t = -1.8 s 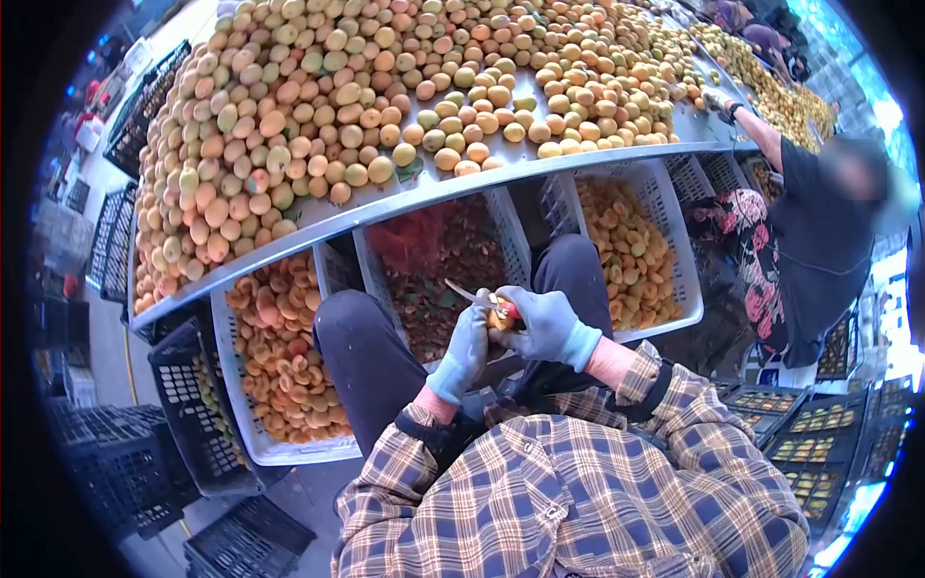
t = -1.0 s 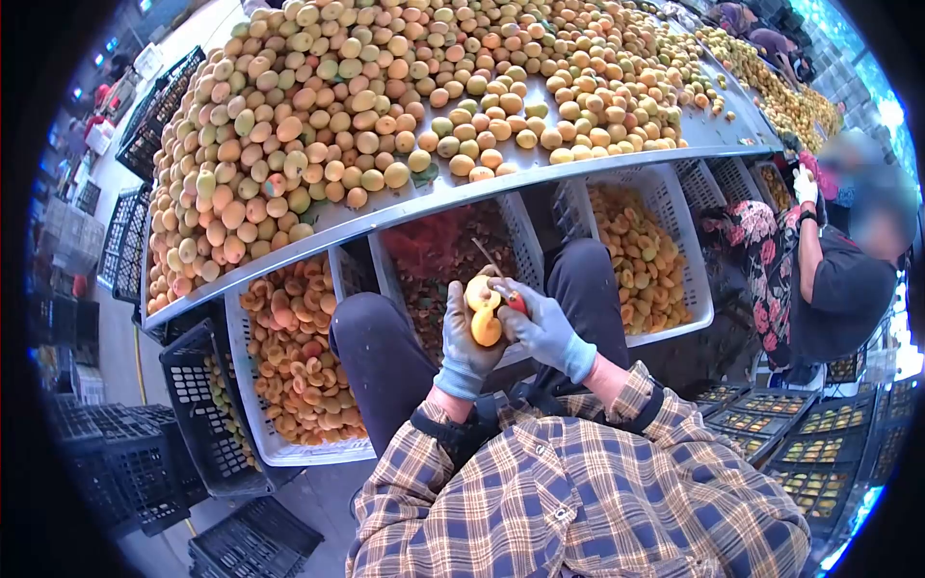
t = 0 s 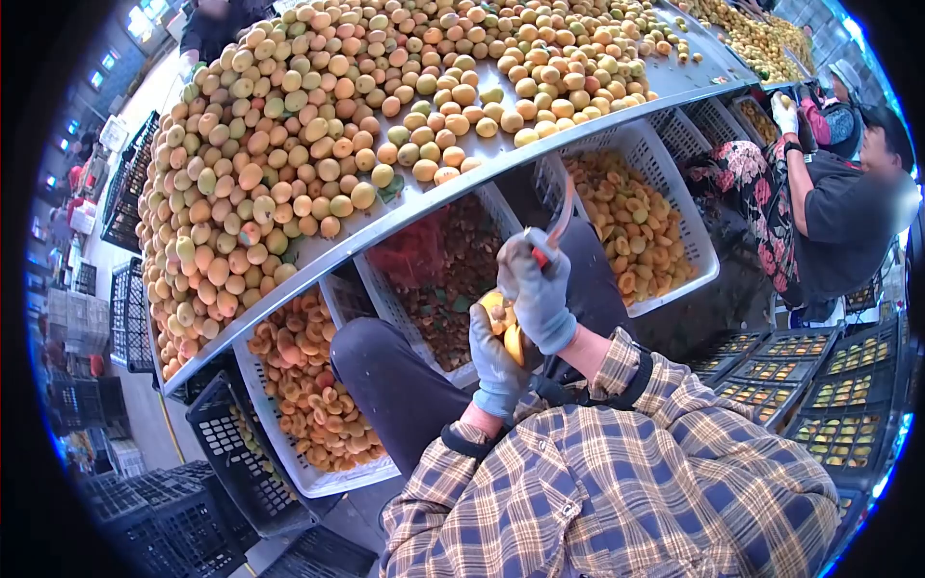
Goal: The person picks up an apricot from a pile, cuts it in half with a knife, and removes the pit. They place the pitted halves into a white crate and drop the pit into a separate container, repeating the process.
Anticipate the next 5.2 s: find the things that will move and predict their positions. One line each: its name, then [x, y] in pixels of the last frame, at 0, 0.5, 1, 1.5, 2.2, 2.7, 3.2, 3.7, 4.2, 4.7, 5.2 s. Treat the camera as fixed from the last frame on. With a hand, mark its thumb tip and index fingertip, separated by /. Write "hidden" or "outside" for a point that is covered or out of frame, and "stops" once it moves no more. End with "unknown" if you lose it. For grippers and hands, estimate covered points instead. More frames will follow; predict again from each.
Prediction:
red-handled curved knife: [552, 240] [546, 236] [559, 262] [569, 224] [495, 274] [490, 289] [475, 289] [470, 297] [471, 299] [504, 264] [518, 285]
orange apricot: [502, 322] [497, 323] [508, 324] [508, 323] [487, 305] [471, 328] [275, 353] hidden hidden hidden hidden
small yellow-orange apricot: [330, 227] [330, 227] [330, 227] [330, 227] [330, 227] [330, 227] [330, 227] [330, 227] [334, 231] [427, 237] [475, 278]
left hand: [469, 310]/[501, 293] [467, 299]/[504, 295] [477, 309]/[508, 291] [477, 302]/[514, 289] [472, 300]/[480, 272] [445, 309]/[460, 291] [288, 356]/[276, 342] [332, 218]/[316, 206] [341, 231]/[329, 227] [417, 240]/[425, 219] [456, 275]/[471, 263]
right hand: [517, 244]/[508, 259] [525, 240]/[513, 258] [525, 264]/[514, 273] [544, 219]/[535, 241] [481, 298]/[485, 291] [479, 326]/[476, 319] [476, 310]/[475, 299] [476, 311]/[479, 302] [477, 314]/[480, 307] [509, 276]/[499, 290] [523, 298]/[524, 316]

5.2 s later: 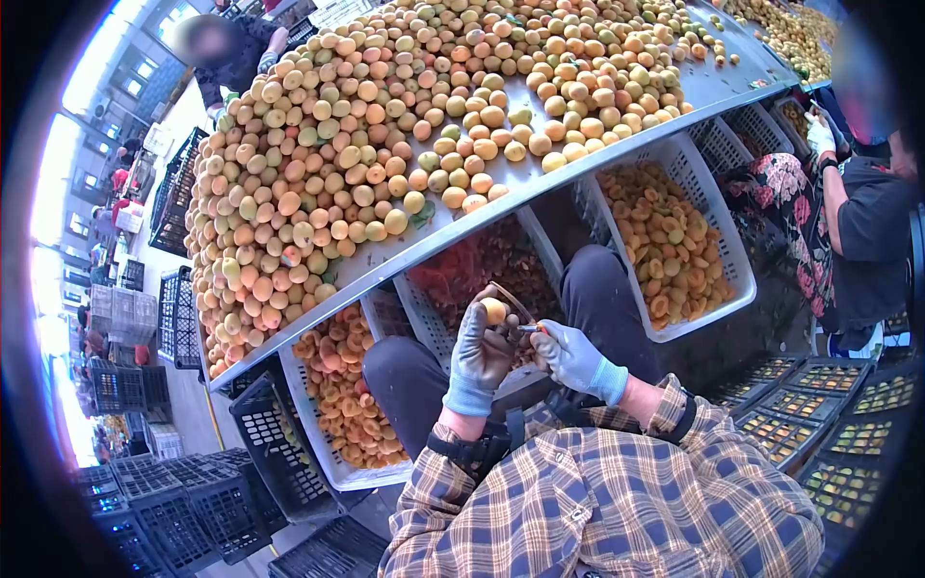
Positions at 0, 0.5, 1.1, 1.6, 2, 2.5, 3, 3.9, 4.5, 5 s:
red-handled curved knife: [530, 321] [525, 336] [519, 328] [524, 327] [526, 333] [519, 332] [512, 328] [517, 321] [543, 310] [535, 304]
small yellow-orange apricot: [493, 311] [501, 318] [509, 323] [498, 309] [507, 318] [505, 319] [506, 321] [523, 335] [522, 338] [510, 332]
left hand: [472, 309]/[489, 296] [484, 313]/[504, 309] [498, 315]/[510, 315] [483, 314]/[503, 302] [500, 318]/[504, 301] [490, 317]/[513, 309] [486, 317]/[517, 314] [508, 332]/[528, 327] [504, 336]/[522, 330] [519, 336]/[515, 322]
right hand: [533, 335]/[535, 350] [525, 352]/[535, 356] [516, 343]/[523, 358] [522, 341]/[529, 349] [526, 348]/[532, 357] [521, 344]/[527, 350] [513, 339]/[521, 339] [525, 350]/[521, 318] [526, 326]/[522, 316] [527, 327]/[521, 323]

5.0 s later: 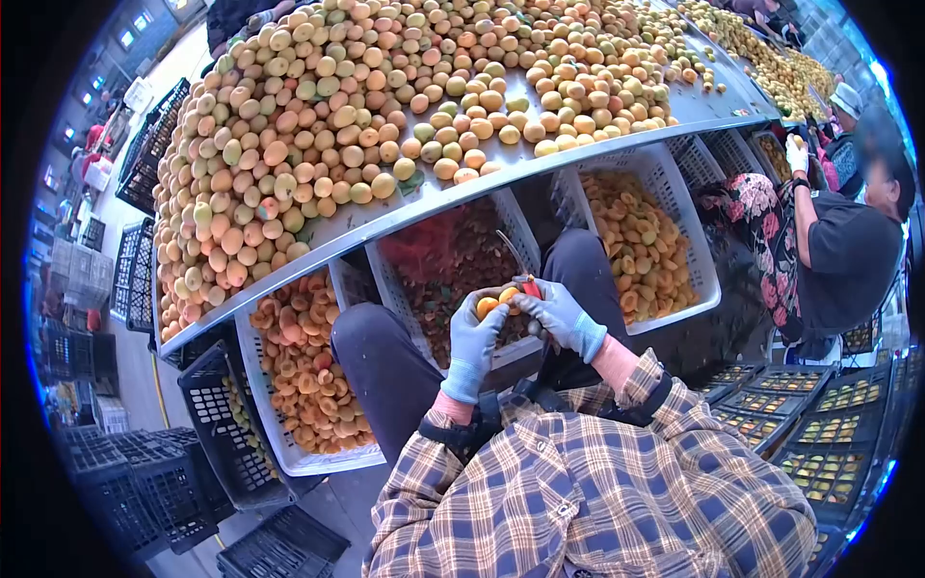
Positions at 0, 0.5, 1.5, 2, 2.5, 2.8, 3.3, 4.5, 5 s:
red-handled curved knife: [525, 275] [512, 281] [494, 286] [485, 284] [485, 276] [500, 259] [509, 311] [503, 311] [497, 315]
small yellow-orange apricot: [497, 302] [509, 325] [300, 400] hidden hidden hidden hidden hidden hidden
yellow-green apricot: [383, 185] [383, 185] [383, 185] [383, 185] [388, 179] [415, 216] [479, 277] [485, 293] [481, 293]
left hand: [507, 306]/[502, 292] [517, 327]/[514, 292] [301, 396]/[286, 386] [376, 202]/[369, 174] [382, 192]/[378, 167] [419, 234]/[412, 197] [476, 287]/[476, 257] [472, 292]/[488, 278] [468, 285]/[492, 281]
right hand: [516, 295]/[508, 293] [512, 310]/[508, 307] [506, 302]/[499, 291] [497, 303]/[493, 290] [493, 294]/[495, 278] [509, 277]/[497, 280] [515, 327]/[517, 340] [501, 326]/[496, 332] [499, 325]/[498, 336]

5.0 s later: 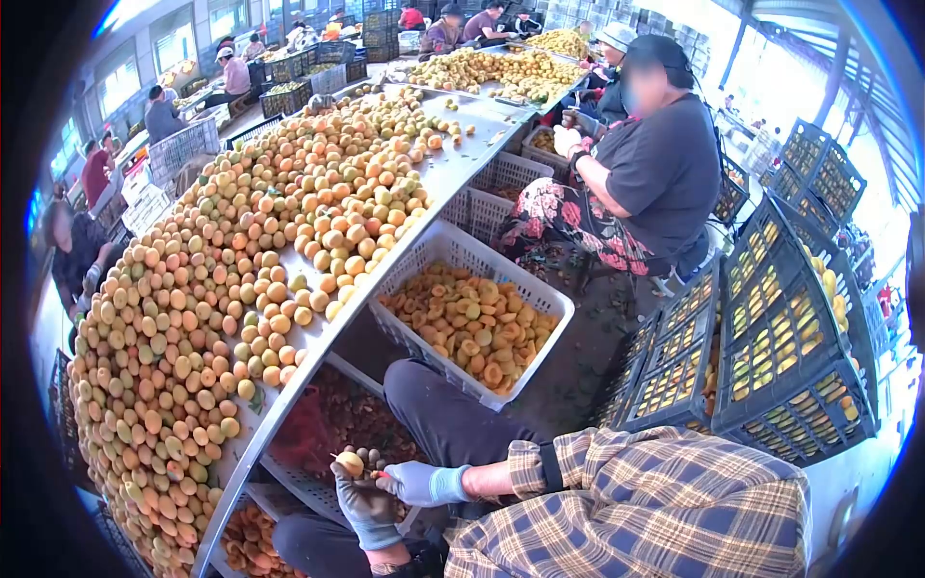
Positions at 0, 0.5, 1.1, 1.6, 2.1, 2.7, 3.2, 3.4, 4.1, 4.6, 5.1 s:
red-handled curved knife: [371, 473] [368, 474] [373, 467] [376, 470] [353, 461] [358, 478] [343, 447] [353, 455] [380, 469] [357, 455] [359, 453]
yellow-green apricot: [348, 464] [344, 464] [356, 462] [351, 466] [362, 472] [363, 481] [352, 476] [352, 477] [384, 472] [365, 472] [355, 477]
left hand: [332, 466]/[349, 451] [330, 466]/[350, 452] [334, 466]/[363, 454] [326, 469]/[354, 457] [337, 469]/[369, 452] [342, 478]/[362, 463] [342, 481]/[350, 467] [336, 478]/[347, 462] [372, 471]/[383, 460] [352, 476]/[352, 460] [351, 483]/[354, 465]
right hand: [375, 480]/[386, 486] [374, 483]/[385, 486] [378, 478]/[382, 478] [380, 479]/[391, 473] [367, 485]/[351, 459] [355, 493]/[350, 475] [339, 465]/[344, 460] [354, 480]/[347, 457] [385, 482]/[369, 468] [359, 470]/[357, 466] [358, 468]/[346, 461]

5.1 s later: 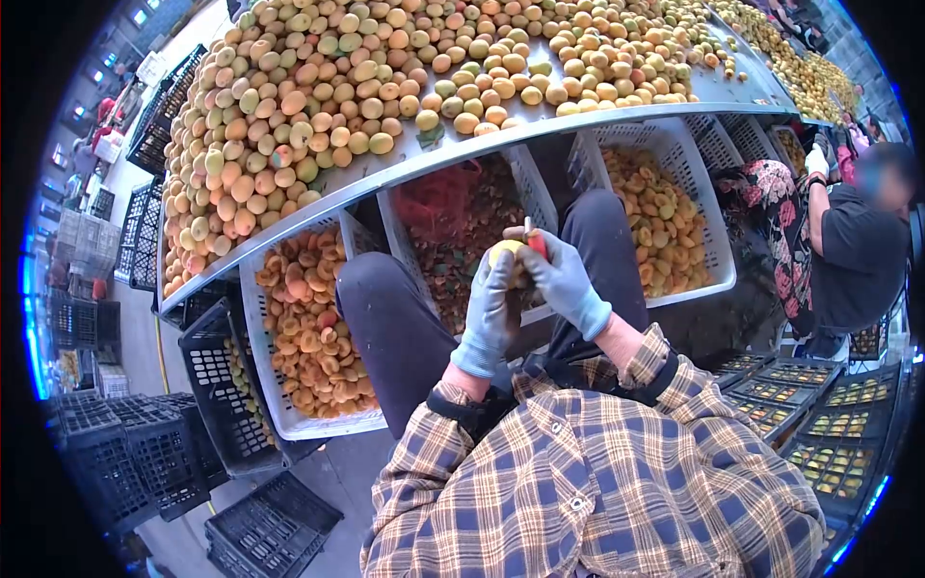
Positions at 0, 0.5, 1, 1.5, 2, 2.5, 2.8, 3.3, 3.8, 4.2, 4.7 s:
red-handled curved knife: [532, 236] [591, 199] [566, 233] [570, 198] [564, 212] [570, 194] [498, 271] [538, 243] [498, 272] [489, 281] [499, 268]
yellow-green apricot: [507, 256] [533, 282] [525, 294] [526, 288] [518, 293] [513, 283] [498, 288] [486, 275] hidden hidden hidden
left hand: [502, 257]/[515, 244] [518, 256]/[540, 253] [510, 260]/[521, 272] [515, 261]/[526, 270] [492, 257]/[524, 261] [470, 257]/[513, 271] [470, 262]/[500, 253] [476, 241]/[484, 244] [301, 369]/[295, 365] [350, 377]/[337, 375] [324, 390]/[321, 382]
right hand: [521, 249]/[508, 234] [554, 215]/[541, 219] [520, 242]/[522, 251] [555, 198]/[547, 221] [535, 222]/[527, 239] [545, 203]/[534, 222] [509, 294]/[506, 269] [518, 255]/[521, 241] [498, 289]/[493, 284] [492, 298]/[498, 299] [497, 283]/[493, 283]

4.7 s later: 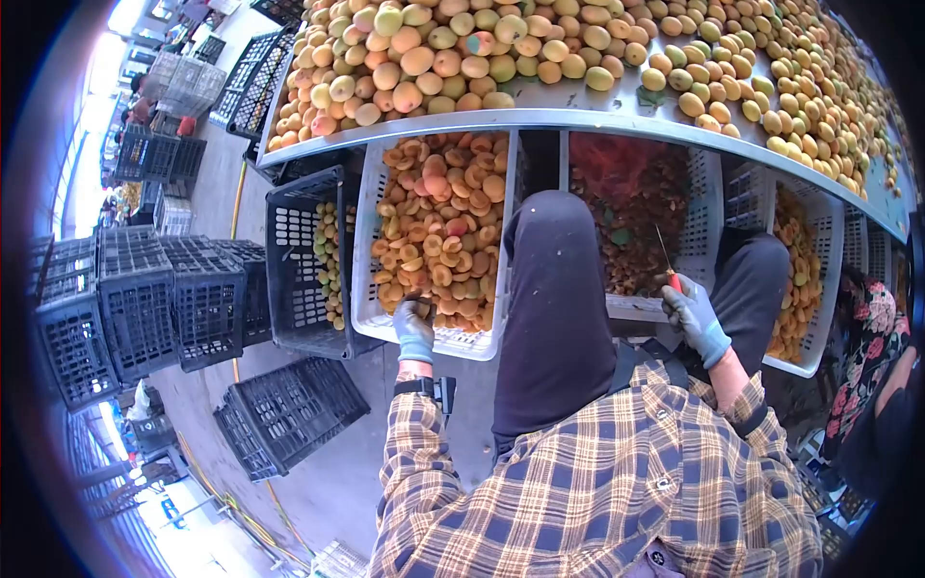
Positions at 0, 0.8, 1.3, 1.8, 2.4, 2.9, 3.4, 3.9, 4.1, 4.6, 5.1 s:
red-handled curved knife: [671, 272] [738, 218] [752, 204] [755, 275] [741, 289] [730, 274] [726, 269] [723, 263] [713, 278] [709, 276] [764, 260]
pale orange apricot: [691, 104] [691, 104] [693, 96] [722, 222] [724, 245] [721, 253] [715, 238] [715, 238] [707, 243] [698, 246] [726, 261]
left hand: [416, 302]/[416, 292] [526, 90]/[527, 79] [707, 102]/[714, 80] [743, 230]/[740, 202] [731, 247]/[734, 228] [733, 253]/[733, 243] [722, 229]/[733, 233] [723, 231]/[733, 240] [707, 228]/[733, 251] [696, 224]/[726, 254] [737, 245]/[742, 240]
right hand: [664, 287]/[657, 282] [736, 232]/[726, 230] [749, 215]/[740, 222] [751, 291]/[737, 294] [738, 306]/[729, 314] [724, 288]/[714, 297] [722, 288]/[714, 294] [719, 283]/[707, 287] [711, 295]/[706, 296] [707, 291]/[706, 295] [759, 267]/[740, 271]

